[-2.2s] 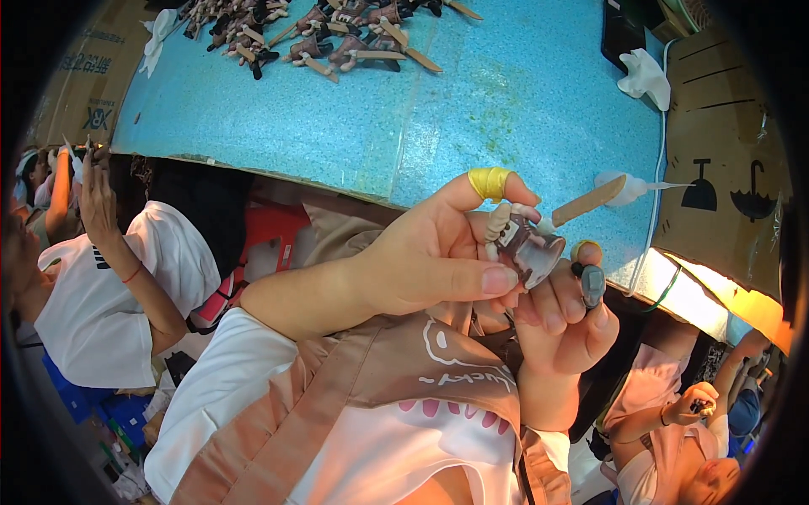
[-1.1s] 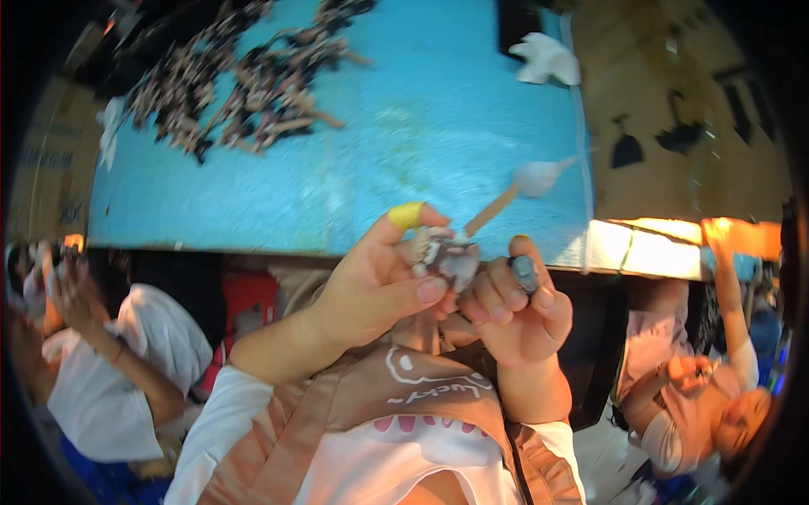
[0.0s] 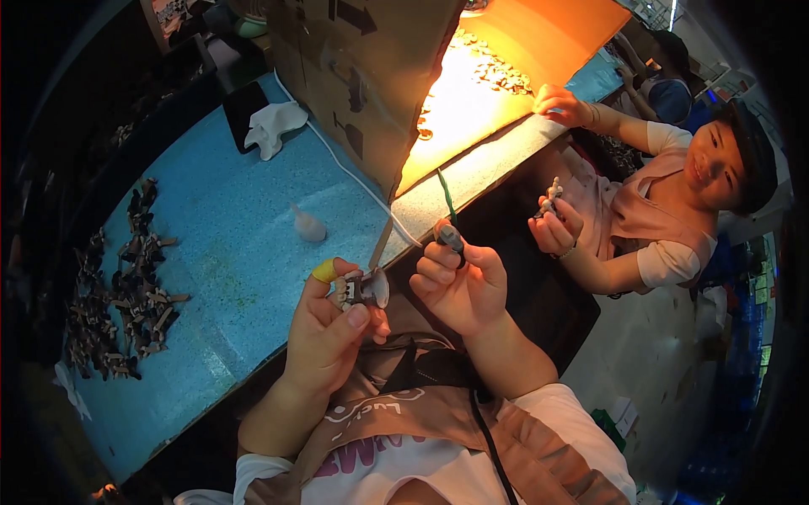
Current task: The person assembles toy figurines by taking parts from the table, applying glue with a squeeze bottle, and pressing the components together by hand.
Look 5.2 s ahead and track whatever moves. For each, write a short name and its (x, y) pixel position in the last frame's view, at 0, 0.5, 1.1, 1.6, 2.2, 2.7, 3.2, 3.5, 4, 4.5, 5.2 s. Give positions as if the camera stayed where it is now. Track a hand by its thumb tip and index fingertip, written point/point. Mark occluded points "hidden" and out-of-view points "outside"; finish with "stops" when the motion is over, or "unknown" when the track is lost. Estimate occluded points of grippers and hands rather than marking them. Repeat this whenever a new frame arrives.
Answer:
figurine torso with sword: (363, 290) (391, 297) (377, 282) (375, 277) (374, 272) (348, 277) (230, 327) (224, 337) (262, 326) (411, 309) hidden
gray figurine legs with black boots: (450, 240) (455, 253) (447, 241) (442, 230) (436, 225) (417, 229) (296, 313) (284, 325) (311, 297) (433, 286) hidden
left hand: (360, 311)/(349, 264) (387, 323)/(375, 262) (380, 303)/(362, 257) unknown
right hand: (473, 247)/(451, 225) (481, 265)/(452, 234) (471, 250)/(443, 223) (463, 236)/(437, 214) (460, 227)/(419, 210) (451, 222)/(387, 229) (329, 280)/(261, 327) (312, 295)/(251, 334) (331, 295)/(300, 277) (424, 298)/(429, 265) (453, 280)/(458, 259)

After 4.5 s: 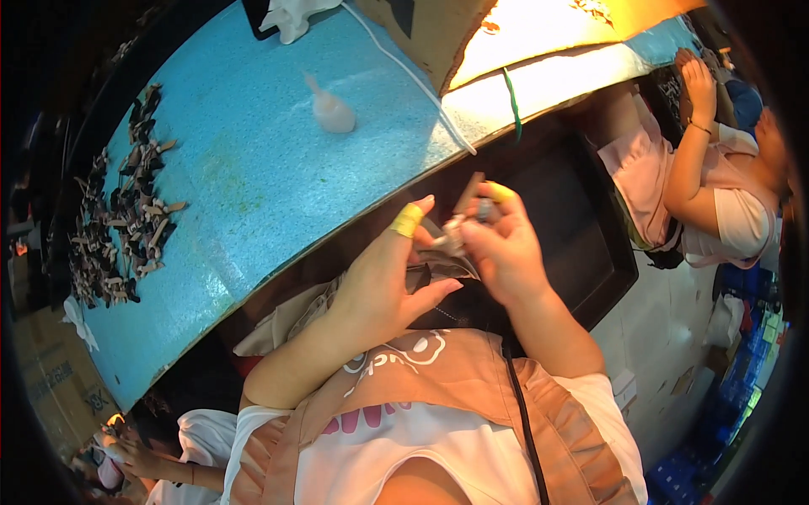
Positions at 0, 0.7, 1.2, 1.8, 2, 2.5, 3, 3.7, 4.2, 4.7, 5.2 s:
white glue squeeze bottle: (332, 112) (332, 112) (350, 112) (367, 101) (366, 133) (356, 249) (341, 256) (344, 249) (413, 238) (396, 249) (328, 254)
brown figurine with sword: hidden hidden (176, 224) (163, 233) (204, 226) (252, 207) (254, 210) (253, 209) stops
left hand: (449, 286)/(427, 205) (210, 243)/(170, 218) (203, 234)/(171, 218) (196, 243)/(160, 214) (234, 232)/(232, 186) (302, 217)/(278, 180) (305, 221)/(279, 181) (304, 221)/(277, 184) (302, 222)/(274, 182) (297, 220)/(271, 183) (295, 218)/(268, 183)
right hand: (473, 222)/(484, 184) (506, 207)/(517, 184) (353, 125)/(360, 87) (383, 113)/(398, 66) (412, 126)/(395, 83) (407, 268)/(423, 221) (396, 275)/(402, 232) (397, 272)/(403, 229) (442, 255)/(454, 248) (431, 253)/(442, 237) (361, 264)/(381, 231)

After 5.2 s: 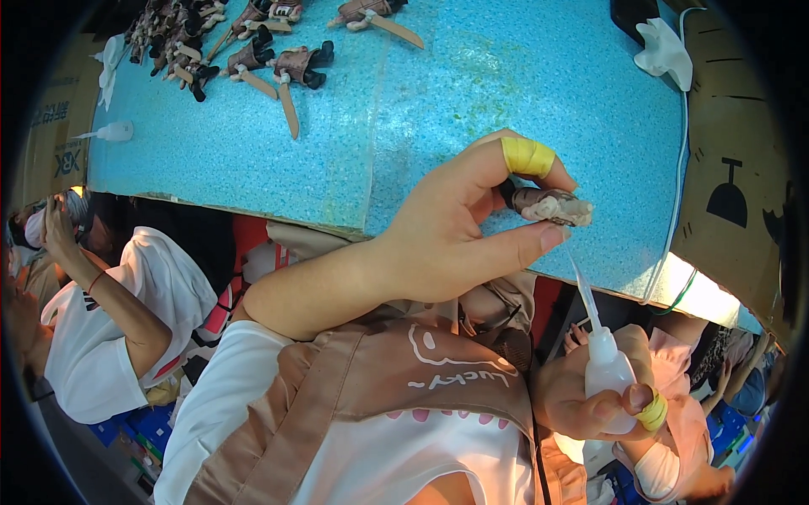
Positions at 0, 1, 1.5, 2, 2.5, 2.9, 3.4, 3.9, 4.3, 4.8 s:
white glue squeeze bottle: (609, 377) (640, 183) stops
brown figurine with sword: (545, 205) (516, 195) (567, 287) (555, 298) (554, 301) (562, 308) (551, 322) (542, 320) (565, 262) (565, 309)
small beige figurine collar piece: hidden hidden (662, 319) (595, 309) (590, 311) (571, 322) (554, 338) (538, 337) (577, 247) (572, 278)
left hand: (543, 241)/(565, 186) (515, 220)/(521, 164) (558, 301)/(582, 249) (542, 327)/(568, 283) (535, 329)/(562, 286) (538, 333)/(579, 289) (528, 341)/(580, 302) (514, 324)/(566, 301) (542, 289)/(573, 233) (531, 371)/(573, 254)
right hand: (610, 396)/(636, 386) (720, 280)/(729, 278) (655, 324)/(680, 319) (574, 322)/(609, 324) (565, 323)/(601, 318) (554, 323)/(578, 336) (554, 339)/(580, 320) (545, 329)/(572, 309) (533, 309)/(598, 274) (517, 352)/(593, 270)

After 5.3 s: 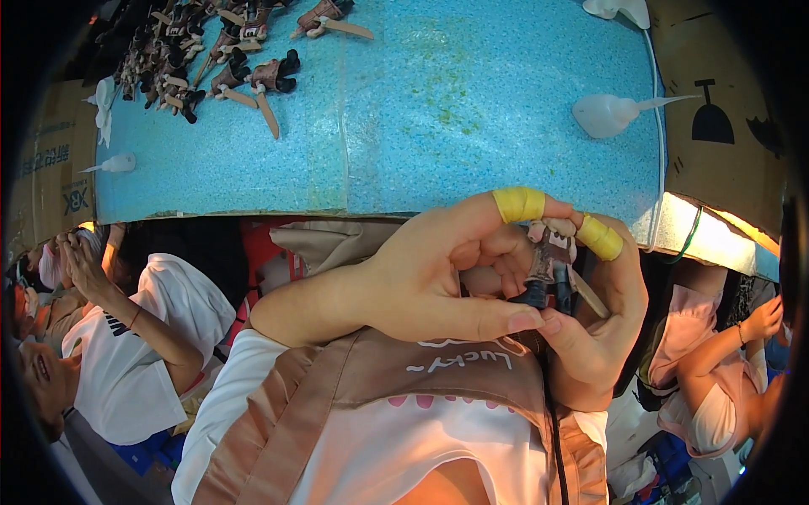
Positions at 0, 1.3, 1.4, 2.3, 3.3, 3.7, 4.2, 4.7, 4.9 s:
white glue squeeze bottle: (605, 115) (605, 115) (605, 115) (605, 115) (599, 115) (621, 143) (681, 233) (626, 385) (623, 379)
brown figurine with sword: (551, 261) (551, 265) (553, 262) (523, 262) hidden hidden hidden hidden hidden
small beige figurine collar piece: (556, 227) (553, 233) (559, 227) (517, 253) hidden hidden hidden hidden hidden
brown figurine with sword: hidden hidden hidden hidden hidden hidden (522, 109) (535, 193) (538, 191)
left hand: (519, 331)/(550, 212) (522, 353)/(552, 216) (523, 344)/(554, 207) (510, 269)/(551, 203) unknown
right hand: (527, 320)/(581, 217) (534, 340)/(572, 224) (546, 334)/(580, 209) (524, 277)/(542, 253) (587, 133)/(613, 101) (605, 155)/(619, 133) (698, 269)/(678, 176) (641, 430)/(665, 396) (641, 433)/(657, 402)

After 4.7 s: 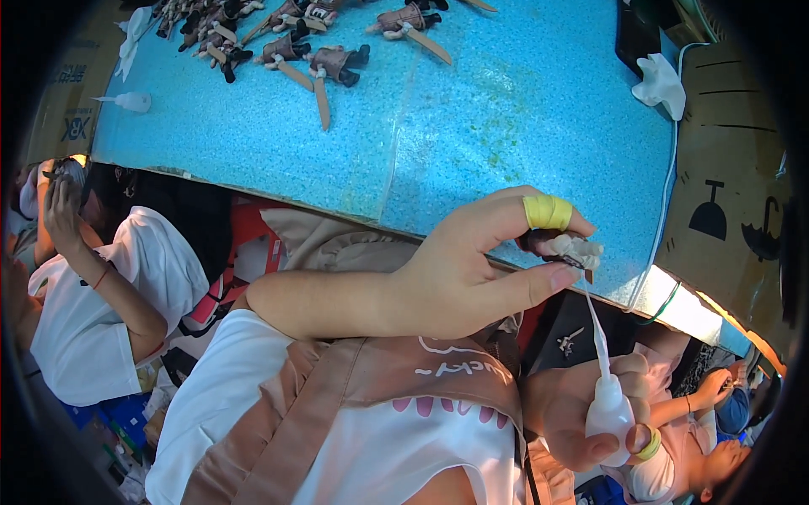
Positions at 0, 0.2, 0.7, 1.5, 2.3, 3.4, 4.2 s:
white glue squeeze bottle: (609, 415) (609, 409) (607, 406) (615, 406) (611, 405) (669, 293) (619, 191)
brown figurine with sword: (560, 247) (565, 248) (568, 250) (564, 242) (558, 244) (545, 241) (528, 223)
left hand: (549, 280)/(578, 232) (557, 282)/(585, 232) (557, 280)/(586, 235) (545, 271)/(580, 227) (548, 274)/(578, 227) (536, 264)/(552, 210) (526, 233)/(544, 184)
right hand: (612, 454)/(633, 430) (613, 456)/(628, 433) (613, 450)/(627, 429) (623, 449)/(635, 426) (619, 450)/(634, 425) (653, 313)/(661, 268) (719, 260)/(725, 256)

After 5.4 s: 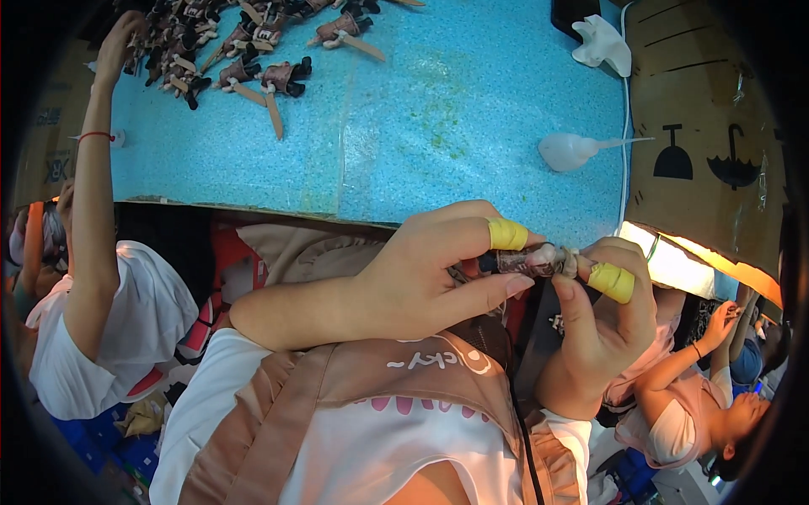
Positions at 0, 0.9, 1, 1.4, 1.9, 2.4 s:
brown figurine with sword: (525, 261) (525, 264) (523, 266) (518, 273) (538, 242) (535, 267)
small beige figurine collar piece: (568, 263) (530, 280) (528, 281) (519, 284) (546, 218) (540, 238)
left hand: (512, 290)/(526, 243) (499, 283)/(533, 241) (497, 284)/(533, 243) (494, 280)/(534, 247) (513, 286)/(529, 197) (513, 322)/(533, 220)
right hand: (552, 280)/(587, 270) (533, 288)/(556, 271) (534, 288)/(554, 271) (534, 284)/(549, 268) (507, 281)/(571, 216) (510, 316)/(558, 223)

